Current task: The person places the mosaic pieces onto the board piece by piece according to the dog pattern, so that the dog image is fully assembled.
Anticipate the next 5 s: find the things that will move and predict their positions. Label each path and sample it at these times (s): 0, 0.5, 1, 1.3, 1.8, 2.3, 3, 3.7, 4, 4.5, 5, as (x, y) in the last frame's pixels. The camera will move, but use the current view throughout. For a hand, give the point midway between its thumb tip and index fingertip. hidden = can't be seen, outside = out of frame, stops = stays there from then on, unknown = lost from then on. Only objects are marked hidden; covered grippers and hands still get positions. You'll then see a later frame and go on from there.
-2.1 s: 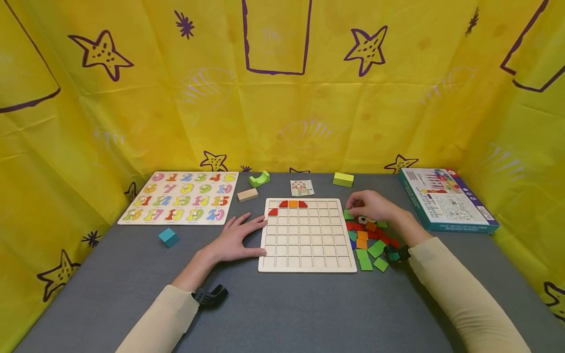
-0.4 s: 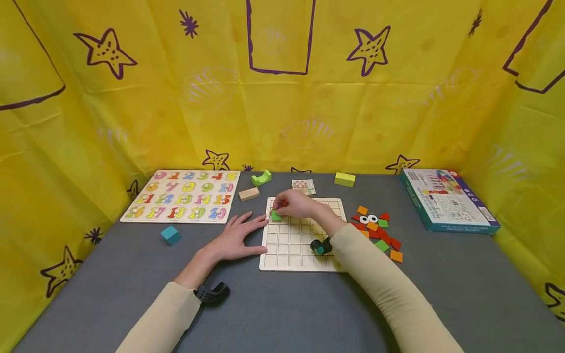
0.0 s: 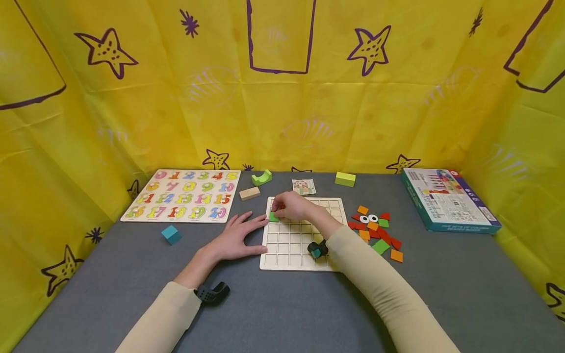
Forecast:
red quarter-circle tile: (353, 226) (353, 226) (353, 226) (353, 226) (353, 226) (353, 226) (352, 224) (350, 220) (340, 218) (315, 218) (293, 219)
right hand: (270, 216) (271, 216) (288, 206) (304, 204) (329, 208) (343, 219) (348, 227) (348, 219) (337, 216) (312, 216) (290, 217)

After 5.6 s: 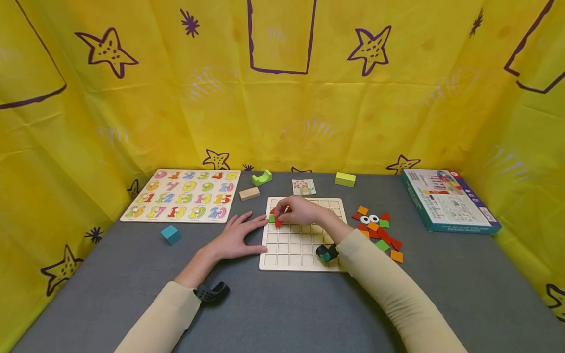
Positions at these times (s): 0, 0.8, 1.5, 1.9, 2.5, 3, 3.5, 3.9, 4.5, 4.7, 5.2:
right hand: (273, 220) (270, 227) (269, 229) (276, 223) (312, 215) (339, 215) (356, 216) (360, 214) (365, 213) (365, 217) (362, 221)

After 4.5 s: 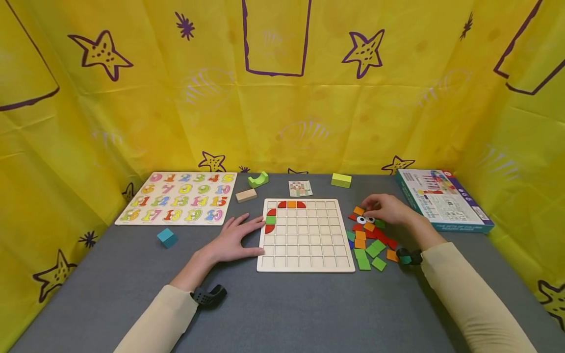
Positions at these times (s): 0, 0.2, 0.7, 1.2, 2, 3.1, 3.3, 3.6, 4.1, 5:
round white eye tile: (361, 220) (361, 220) (361, 219) (350, 213) (303, 211) (282, 211) stops
right hand: (361, 213) (361, 217) (358, 221) (346, 213) (299, 210) (276, 211) (276, 212) (276, 212) (282, 206) (276, 214)

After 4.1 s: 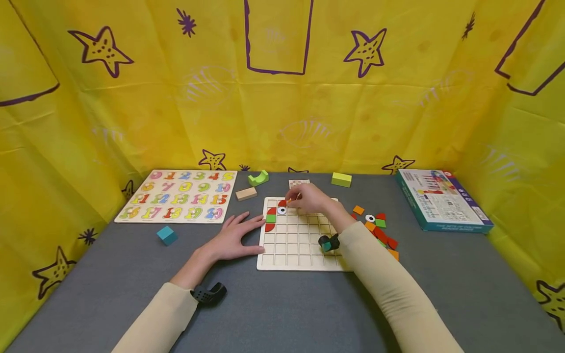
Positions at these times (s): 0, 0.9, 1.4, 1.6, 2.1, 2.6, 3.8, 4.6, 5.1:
round white eye tile: (370, 218) (370, 218) (370, 218) (370, 218) (370, 218) (370, 218) (371, 217) (339, 207) (317, 206)
right hand: (283, 205) (276, 213) (280, 207) (287, 202) (311, 201) (339, 204) (366, 219) (335, 207) (313, 206)

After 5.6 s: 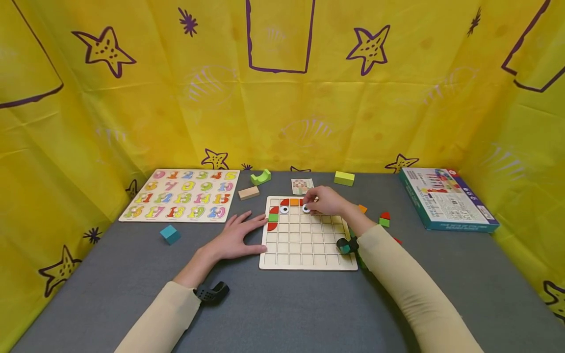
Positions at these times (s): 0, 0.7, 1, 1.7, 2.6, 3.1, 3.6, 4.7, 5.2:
small red triangle tile: (356, 215) (356, 215) (356, 215) (356, 215) (356, 215) (356, 215) (356, 215) (328, 208) (308, 206)
right hand: (302, 208) (303, 210) (302, 212) (303, 209) (338, 204) (351, 212) (354, 217) (325, 207) (305, 205)

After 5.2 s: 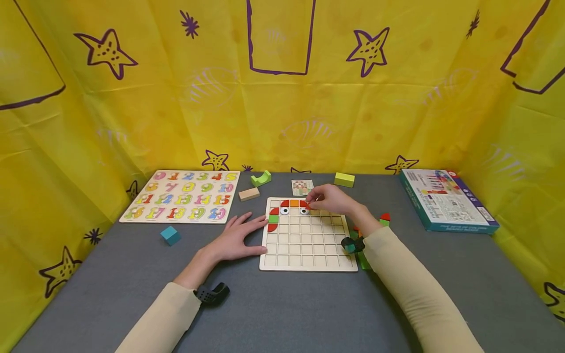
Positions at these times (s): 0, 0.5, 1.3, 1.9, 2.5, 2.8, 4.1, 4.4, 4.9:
small red triangle tile: (308, 207) (295, 210) stops
right hand: (306, 206) (292, 209) (290, 212) (290, 213) (291, 211) (303, 205) (353, 210) (355, 217) (356, 226)

